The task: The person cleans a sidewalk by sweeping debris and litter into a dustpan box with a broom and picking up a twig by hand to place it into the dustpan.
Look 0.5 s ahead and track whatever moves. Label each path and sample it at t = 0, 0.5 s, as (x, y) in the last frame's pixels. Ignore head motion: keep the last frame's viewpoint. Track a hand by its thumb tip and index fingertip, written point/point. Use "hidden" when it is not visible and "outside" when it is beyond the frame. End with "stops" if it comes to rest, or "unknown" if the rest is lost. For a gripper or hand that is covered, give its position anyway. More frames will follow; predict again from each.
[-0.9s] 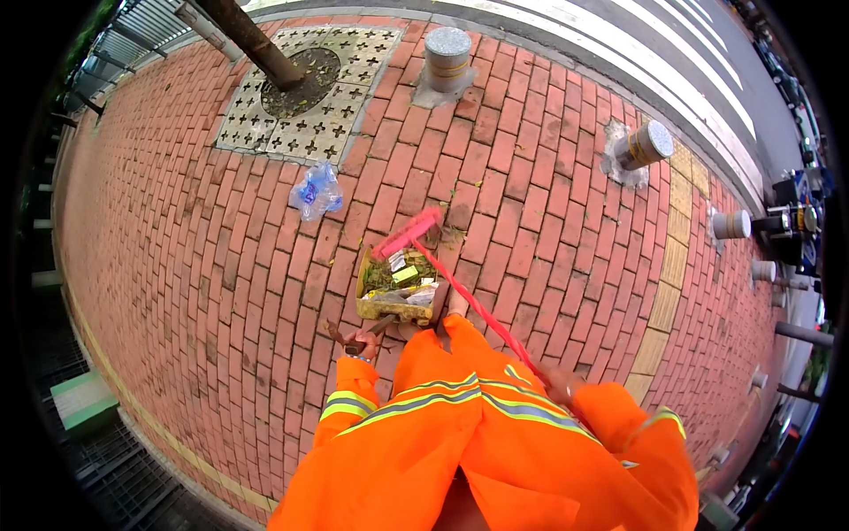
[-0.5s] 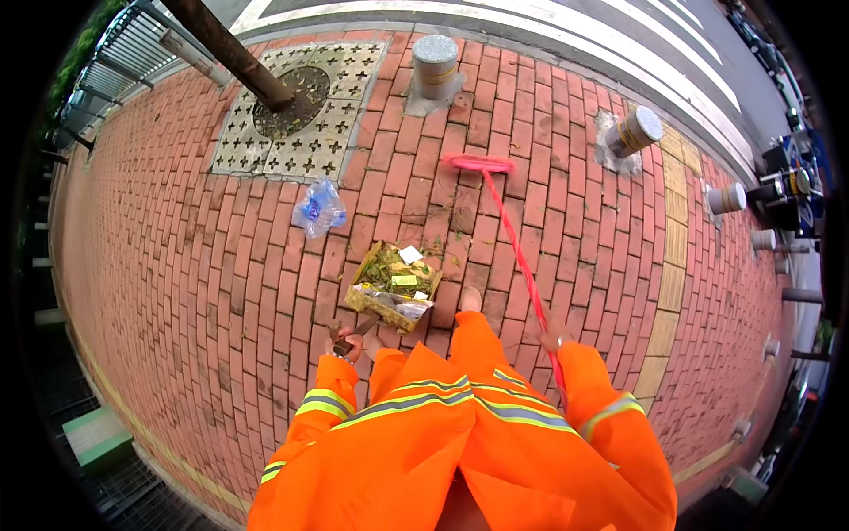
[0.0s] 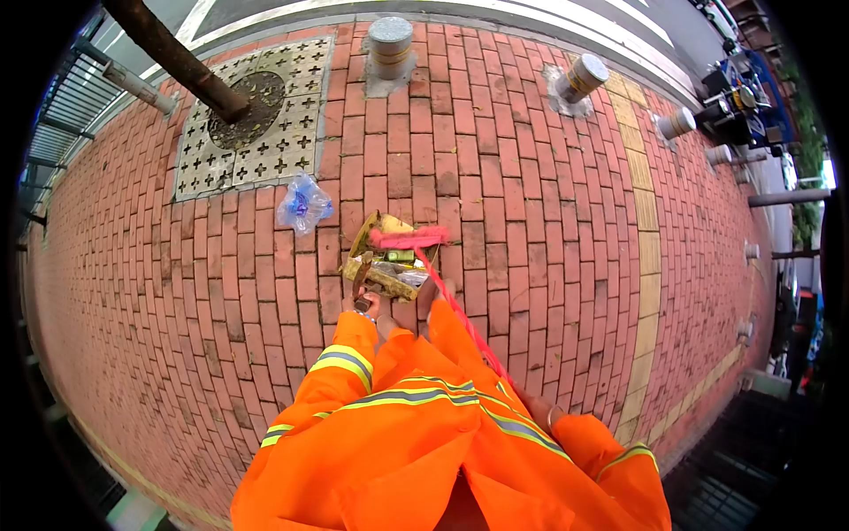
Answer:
red broom: (454, 305) (464, 326)
yellow dustpan box with handle: (389, 263) (373, 282)
left hand: (356, 289)/(363, 285) (336, 345)/(343, 342)
right hand: (520, 389)/(517, 359) (527, 435)/(525, 400)

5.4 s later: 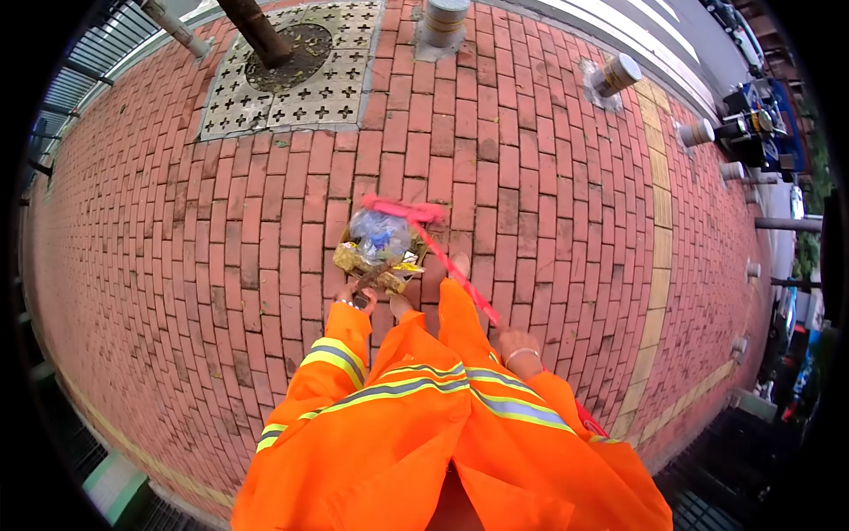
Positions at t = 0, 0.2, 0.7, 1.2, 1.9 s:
red broom: (464, 281) (450, 311) (488, 312) (556, 322) (513, 291)
yellow dustpan box with handle: hidden (384, 252) (389, 259) (403, 261) (399, 261)
crumpled blue plastic bag: hidden (366, 245) (383, 241) (401, 237) (400, 233)
right hand: (505, 337)/(505, 321) (499, 369)/(498, 351) (530, 368)/(522, 346) (575, 392)/(575, 383) (543, 348)/(542, 341)

